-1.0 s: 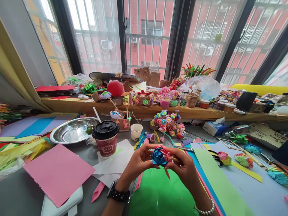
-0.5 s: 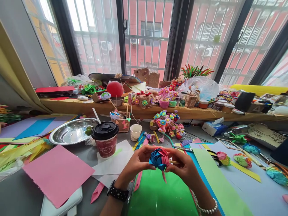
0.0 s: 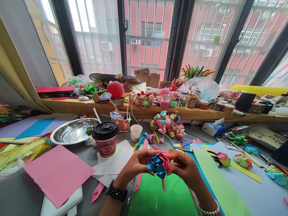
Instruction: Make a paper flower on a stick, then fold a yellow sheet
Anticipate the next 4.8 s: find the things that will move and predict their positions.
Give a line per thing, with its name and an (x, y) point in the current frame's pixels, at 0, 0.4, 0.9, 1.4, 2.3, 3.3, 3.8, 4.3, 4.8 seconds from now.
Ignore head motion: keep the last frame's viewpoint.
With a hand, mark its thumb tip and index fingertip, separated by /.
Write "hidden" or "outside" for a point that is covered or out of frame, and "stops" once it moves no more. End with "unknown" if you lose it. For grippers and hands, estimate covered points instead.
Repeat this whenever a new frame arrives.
pink and blue paper flower: (159, 164) (158, 153) (159, 157) (158, 156) (159, 153) (158, 148) (160, 155) (161, 151) (159, 151)
left hand: (155, 177)/(159, 154) (156, 166)/(158, 140) (158, 171)/(160, 145) (160, 169)/(159, 146) (157, 163)/(157, 145) (155, 153)/(154, 142) (156, 150)/(156, 153) (159, 155)/(161, 153) (158, 155)/(159, 152)
right hand: (166, 172)/(165, 161) (164, 161)/(165, 147) (161, 166)/(161, 148) (162, 164)/(162, 149) (162, 162)/(165, 144) (166, 158)/(166, 148) (165, 159)/(162, 158) (168, 156)/(164, 152) (167, 157)/(162, 152)

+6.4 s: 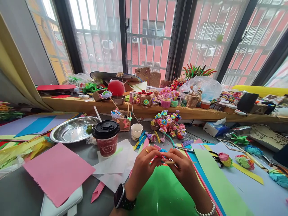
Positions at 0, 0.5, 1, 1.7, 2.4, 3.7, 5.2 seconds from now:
pink and blue paper flower: (161, 157) (165, 165) (164, 169) (161, 181) (163, 183) (163, 181) (166, 187)
thin wooden stick: (174, 163) (175, 162) (178, 162) (182, 165) (181, 167) (180, 167) (180, 170)
left hand: (159, 156)/(162, 159) (164, 160)/(163, 161) (164, 161)/(162, 163) (162, 168)/(160, 167) (166, 168)/(161, 166) (166, 167)/(161, 166) (167, 174)/(163, 171)
right hand: (167, 159)/(160, 155) (167, 159)/(165, 158) (165, 158)/(166, 162) (161, 162)/(166, 167) (161, 162)/(165, 169) (161, 160)/(165, 168) (160, 168)/(167, 171)

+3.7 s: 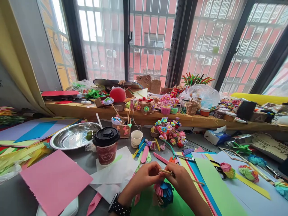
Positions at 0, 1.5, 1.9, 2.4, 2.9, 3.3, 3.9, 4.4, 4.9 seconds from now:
pink and blue paper flower: (163, 193) (166, 199) (166, 200) (163, 198) (162, 195) (161, 192) (161, 192) (161, 193) (162, 189)
thin wooden stick: (181, 177) (180, 180) (181, 181) stops
left hand: (167, 177)/(161, 176) (167, 185)/(163, 182) (164, 186)/(163, 182) (164, 183)/(162, 181) (165, 183)/(162, 181) (164, 179)/(159, 180) (164, 177)/(158, 178) (161, 181)/(159, 178) (160, 183)/(159, 180)
right hand: (161, 170)/(166, 178) (160, 178)/(168, 181) (161, 179)/(167, 182) (163, 181)/(166, 182) (162, 180)/(165, 181) (162, 178)/(164, 179) (161, 175)/(163, 177) (163, 176)/(164, 178) (163, 179)/(163, 179)

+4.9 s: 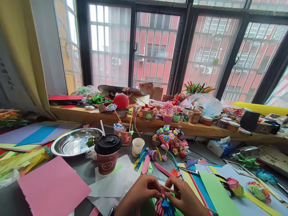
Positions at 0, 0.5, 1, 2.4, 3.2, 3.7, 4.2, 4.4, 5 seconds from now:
pink and blue paper flower: (165, 206) (163, 200) (163, 200) hidden (163, 201) (164, 195) (163, 177) stops
thin wooden stick: (187, 199) (172, 192) (172, 191) (171, 191) (175, 190) (189, 195) (188, 189) (188, 186) (189, 188)
left hand: (163, 199)/(161, 195) (160, 198)/(160, 194) (161, 201)/(161, 193) (160, 200)/(161, 196) (160, 194)/(162, 191) (165, 180)/(163, 176) (170, 188)/(167, 175) stops
right hand: (166, 194)/(166, 194) (166, 195)/(166, 194) (166, 194)/(166, 195) (166, 196)/(165, 194) (169, 193)/(165, 191) (168, 181)/(168, 185) (173, 176)/(172, 169) (174, 176)/(168, 169) (172, 176)/(170, 177)

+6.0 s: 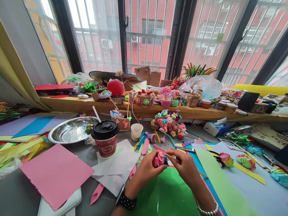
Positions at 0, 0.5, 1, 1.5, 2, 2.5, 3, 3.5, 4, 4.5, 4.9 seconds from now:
pink and blue paper flower: (160, 160) (161, 160) (161, 162) (162, 161) (164, 163) (161, 158) (160, 157) (159, 156) (162, 157) (160, 156) (159, 153)
left hand: (167, 166)/(165, 155) (168, 165)/(164, 156) (169, 167)/(166, 157) (169, 171)/(165, 148) (174, 180)/(168, 152) (168, 163)/(163, 148) (167, 162)/(161, 146) (168, 162)/(159, 144) (171, 170)/(160, 143) (153, 144)/(164, 158) (163, 153)/(161, 148)
right hand: (169, 157)/(164, 155) (170, 159)/(164, 155) (170, 159)/(163, 156) (172, 159)/(165, 156) (171, 158)/(167, 158) (172, 158)/(165, 150) (172, 162)/(160, 152) (177, 156)/(168, 146) (174, 152)/(173, 153) (170, 157)/(170, 157) (172, 155)/(170, 153)

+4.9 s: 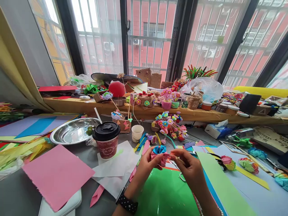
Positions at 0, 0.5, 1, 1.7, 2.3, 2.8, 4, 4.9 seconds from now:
pink and blue paper flower: (160, 155) (164, 162) (162, 171) (162, 156) (163, 162) (163, 172) (159, 182) (161, 180)
thin wooden stick: (184, 164) (184, 165) (182, 166) (180, 164) (178, 166) (178, 166) (179, 173) (177, 173)
left hand: (164, 154)/(162, 150) (161, 152)/(164, 158) (162, 154)/(162, 160) (163, 157)/(165, 156) (162, 158)/(162, 158) (166, 161)/(164, 163) (163, 169)/(161, 167) (163, 167)/(162, 164)
right hand: (173, 157)/(171, 155) (171, 161)/(167, 157) (168, 162)/(164, 152) (169, 158)/(167, 157) (168, 159)/(164, 160) (167, 160)/(161, 157) (163, 170)/(163, 169) (161, 165)/(162, 166)

